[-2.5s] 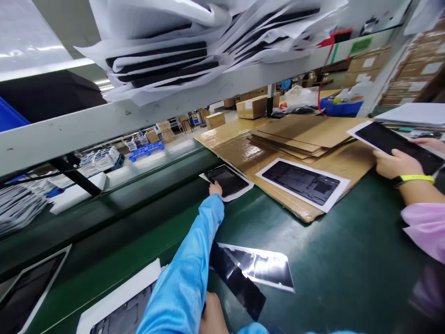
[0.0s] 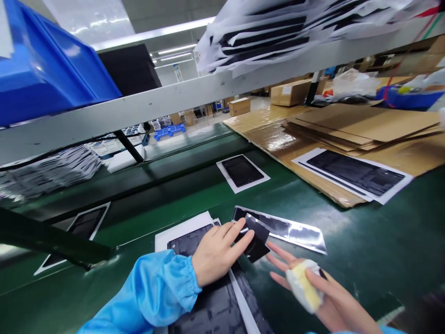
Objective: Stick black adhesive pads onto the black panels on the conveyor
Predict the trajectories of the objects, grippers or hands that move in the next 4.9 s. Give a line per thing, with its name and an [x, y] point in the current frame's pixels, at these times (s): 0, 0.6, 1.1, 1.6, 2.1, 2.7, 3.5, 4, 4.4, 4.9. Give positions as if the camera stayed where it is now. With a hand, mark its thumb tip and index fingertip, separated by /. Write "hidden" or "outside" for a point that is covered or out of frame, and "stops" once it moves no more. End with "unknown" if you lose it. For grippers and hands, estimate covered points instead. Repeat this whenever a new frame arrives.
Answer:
black adhesive pad: [252, 241] [212, 259] [202, 241] [200, 244] [199, 245] [198, 245] [196, 245] [195, 245] [193, 244] [190, 244]
yellow and white wiping sponge: [305, 285] [220, 272] [226, 230] [209, 235] [208, 236] [208, 237] [207, 237] [207, 237] [207, 238] [198, 236]
left hand: [237, 243]/[250, 233] [190, 261]/[194, 250] [176, 238]/[181, 235] [181, 239]/[186, 238] [182, 240]/[187, 239] [183, 239]/[187, 239] [184, 240]/[188, 237] [186, 242]/[187, 239] [182, 251]/[186, 244] [179, 269]/[185, 258]
right hand: [305, 259]/[277, 250] [220, 268]/[210, 274] [224, 220]/[224, 219] [207, 231]/[208, 227] [206, 232]/[207, 229] [206, 232]/[206, 229] [205, 234]/[205, 230] [205, 234]/[205, 231] [205, 234]/[205, 231] [193, 237]/[192, 234]

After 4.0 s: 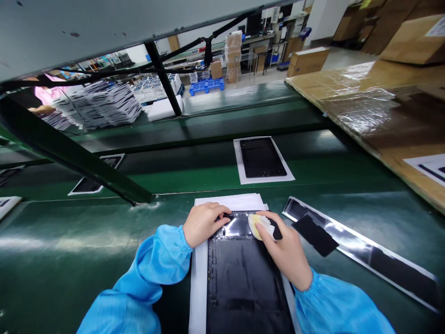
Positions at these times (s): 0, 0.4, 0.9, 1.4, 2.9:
yellow and white wiping sponge: [261, 226] [260, 226] [248, 220] [251, 229] [296, 241]
left hand: [229, 219]/[230, 215] [227, 229]/[229, 220] [220, 245]/[226, 235] [222, 241]/[228, 234] [239, 203]/[237, 207]
right hand: [260, 223]/[256, 217] [260, 223]/[256, 216] [243, 220]/[240, 214] [255, 225]/[249, 220] [296, 237]/[286, 230]

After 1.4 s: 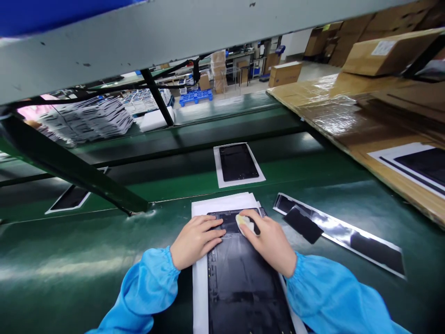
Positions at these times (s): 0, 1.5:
black panel on white sheet: [244, 274] [239, 266]
yellow and white wiping sponge: [245, 224] [286, 231]
left hand: [220, 238]/[225, 232] [234, 203]/[232, 206]
right hand: [249, 219]/[244, 217] [285, 226]/[277, 222]

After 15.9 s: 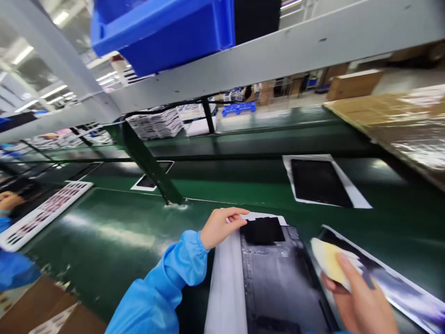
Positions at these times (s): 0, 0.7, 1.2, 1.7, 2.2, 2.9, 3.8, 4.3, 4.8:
black adhesive pad: [264, 231] [278, 236] [276, 236] [275, 235] [274, 234] [271, 235] [271, 235] [274, 239] [274, 239]
yellow and white wiping sponge: [335, 263] [308, 245] [300, 243] [299, 243] [298, 243] [297, 243] [296, 243] [270, 235] [302, 246]
left hand: [245, 220]/[249, 216] [256, 228]/[259, 228] [256, 228]/[258, 228] [256, 229]/[259, 229] [256, 228]/[259, 230] [256, 231]/[259, 229] [254, 246]/[258, 237] [258, 257]/[262, 246] [260, 254]/[263, 247]
right hand: [335, 248]/[326, 252] [307, 236]/[304, 232] [300, 238]/[297, 232] [299, 238]/[296, 233] [297, 238]/[294, 233] [296, 238]/[294, 234] [296, 237]/[294, 234] [273, 230]/[269, 226] [296, 240]/[291, 234]

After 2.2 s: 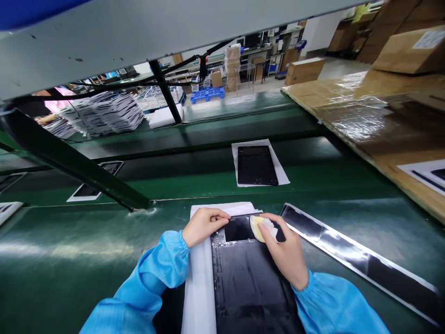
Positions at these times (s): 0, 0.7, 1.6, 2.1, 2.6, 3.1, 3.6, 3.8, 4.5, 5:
black panel on white sheet: [252, 277] [252, 277] [252, 277] [252, 277] [252, 277] [252, 277] [246, 287] [235, 281] [306, 301] [351, 182]
black adhesive pad: [239, 228] [237, 229] [237, 230] [239, 234] [239, 234] [239, 234] [237, 245] [227, 239] [325, 247] [383, 140]
yellow and white wiping sponge: [264, 228] [263, 229] [262, 229] [239, 226] [267, 230] [289, 236] [282, 242] [280, 241] [317, 259] [361, 264]
left hand: [226, 221]/[230, 221] [227, 224]/[230, 220] [226, 239]/[229, 228] [229, 249]/[233, 237] [231, 247]/[233, 238] [238, 218]/[236, 215] [233, 220]/[230, 223] [223, 215]/[221, 220] [242, 213]/[237, 187] [293, 162]/[291, 150]
right hand: [263, 224]/[261, 219] [261, 224]/[260, 219] [261, 224]/[261, 219] [241, 221]/[238, 216] [262, 227]/[258, 221] [291, 231]/[286, 225] [283, 235]/[277, 228] [283, 234]/[275, 227] [327, 253]/[301, 239] [370, 261]/[352, 249]

